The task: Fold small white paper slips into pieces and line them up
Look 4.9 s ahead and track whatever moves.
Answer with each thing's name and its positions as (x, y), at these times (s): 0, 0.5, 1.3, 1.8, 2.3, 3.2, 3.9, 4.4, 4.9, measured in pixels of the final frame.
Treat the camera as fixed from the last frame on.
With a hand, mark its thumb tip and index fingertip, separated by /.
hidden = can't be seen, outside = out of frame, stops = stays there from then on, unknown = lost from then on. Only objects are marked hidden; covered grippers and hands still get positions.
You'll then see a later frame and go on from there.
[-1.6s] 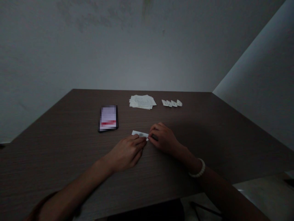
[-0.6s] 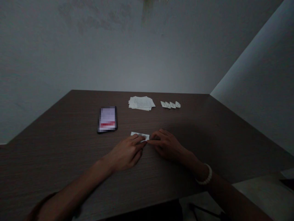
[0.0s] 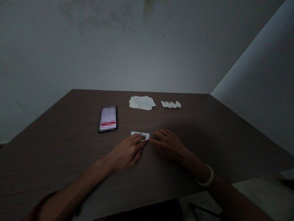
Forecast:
left hand: (142, 150)/(149, 143) (141, 150)/(150, 142) (141, 150)/(149, 143) (142, 150)/(149, 145) (138, 143)/(147, 140) (138, 139)/(139, 136) (142, 139)/(142, 140) (141, 143)/(142, 142) (136, 144)/(138, 144)
right hand: (155, 144)/(150, 141) (156, 144)/(149, 142) (156, 144)/(151, 139) (156, 144)/(150, 141) (155, 144)/(147, 141) (148, 139)/(145, 132) (147, 139)/(146, 138) (147, 140)/(146, 139) (145, 140)/(147, 140)

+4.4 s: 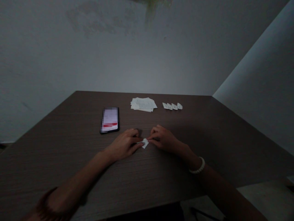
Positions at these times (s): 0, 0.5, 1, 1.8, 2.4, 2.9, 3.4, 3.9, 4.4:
left hand: (143, 144)/(144, 143) (138, 145)/(140, 145) (138, 145)/(135, 148) (139, 143)/(140, 143) (137, 141)/(138, 143) (138, 144)/(139, 145) (137, 143)/(139, 145) (137, 140)/(138, 138) (137, 140)/(140, 136)
right hand: (149, 142)/(147, 141) (147, 141)/(149, 141) (151, 141)/(145, 141) (150, 143)/(150, 140) (149, 142)/(149, 142) (147, 145)/(145, 143) (152, 147)/(150, 148) (146, 142)/(146, 138) (146, 142)/(144, 134)

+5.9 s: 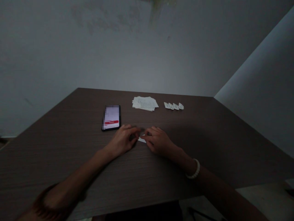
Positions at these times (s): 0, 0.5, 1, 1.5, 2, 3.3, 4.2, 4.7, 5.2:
left hand: (136, 138)/(141, 132) (134, 143)/(136, 145) (133, 145)/(135, 147) (133, 144)/(135, 148) (134, 143)/(137, 147) (134, 145)/(130, 150) (137, 144)/(139, 141) (138, 151)/(143, 140) (136, 150)/(138, 149)
right hand: (147, 141)/(141, 139) (147, 141)/(142, 139) (146, 141)/(141, 138) (147, 142)/(139, 140) (147, 142)/(140, 140) (147, 142)/(139, 138) (148, 141)/(144, 140) (148, 144)/(143, 139) (150, 144)/(147, 144)

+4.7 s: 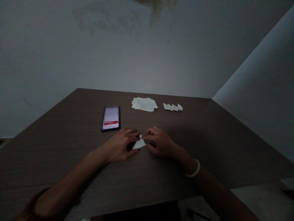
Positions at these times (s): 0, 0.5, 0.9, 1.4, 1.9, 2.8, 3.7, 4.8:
left hand: (137, 151)/(142, 140) (135, 150)/(137, 149) (135, 147)/(138, 149) (137, 145)/(139, 147) (137, 141)/(137, 144) (137, 144)/(138, 145) (136, 140)/(137, 142) (135, 142)/(136, 143)
right hand: (148, 144)/(142, 139) (149, 144)/(146, 144) (148, 142)/(151, 142) (146, 142)/(149, 142) (147, 143)/(142, 144) (146, 147)/(140, 146) (146, 147)/(140, 145) (149, 140)/(146, 136)

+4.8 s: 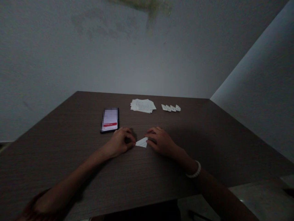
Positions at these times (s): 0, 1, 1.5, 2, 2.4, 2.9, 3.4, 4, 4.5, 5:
folded white paper slip: (143, 142) (141, 137) (140, 137) (140, 139) (139, 139) (140, 139) (141, 140) (141, 142) stops
left hand: (134, 143)/(135, 144) (134, 136)/(133, 139) (134, 133)/(134, 132) (136, 134)/(136, 132) (136, 135)/(137, 133) (136, 136)/(137, 133) (138, 137)/(141, 134) (138, 140)/(142, 137) (138, 144)/(144, 145) (138, 145)/(143, 147)
right hand: (148, 141)/(145, 137) (148, 136)/(148, 136) (145, 142)/(146, 142) (144, 142)/(143, 142) (143, 143)/(142, 141) (144, 143)/(143, 141) (145, 142)/(140, 136) (145, 140)/(142, 138) (148, 142)/(143, 141) (143, 145)/(143, 141)

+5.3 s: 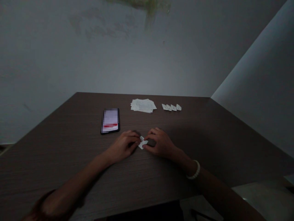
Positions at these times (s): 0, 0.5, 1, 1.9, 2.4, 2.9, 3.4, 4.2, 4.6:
left hand: (139, 144)/(144, 144) (139, 144)/(139, 141) (140, 143)/(141, 144) (138, 142)/(141, 140) (135, 142)/(139, 141) (135, 144)/(136, 147) (139, 149)/(134, 150) (141, 149)/(140, 150) (141, 148)/(141, 150)
right hand: (143, 147)/(144, 141) (144, 146)/(145, 140) (144, 140)/(144, 140) (144, 144)/(142, 140) (144, 143)/(142, 141) (147, 146)/(147, 146) stops

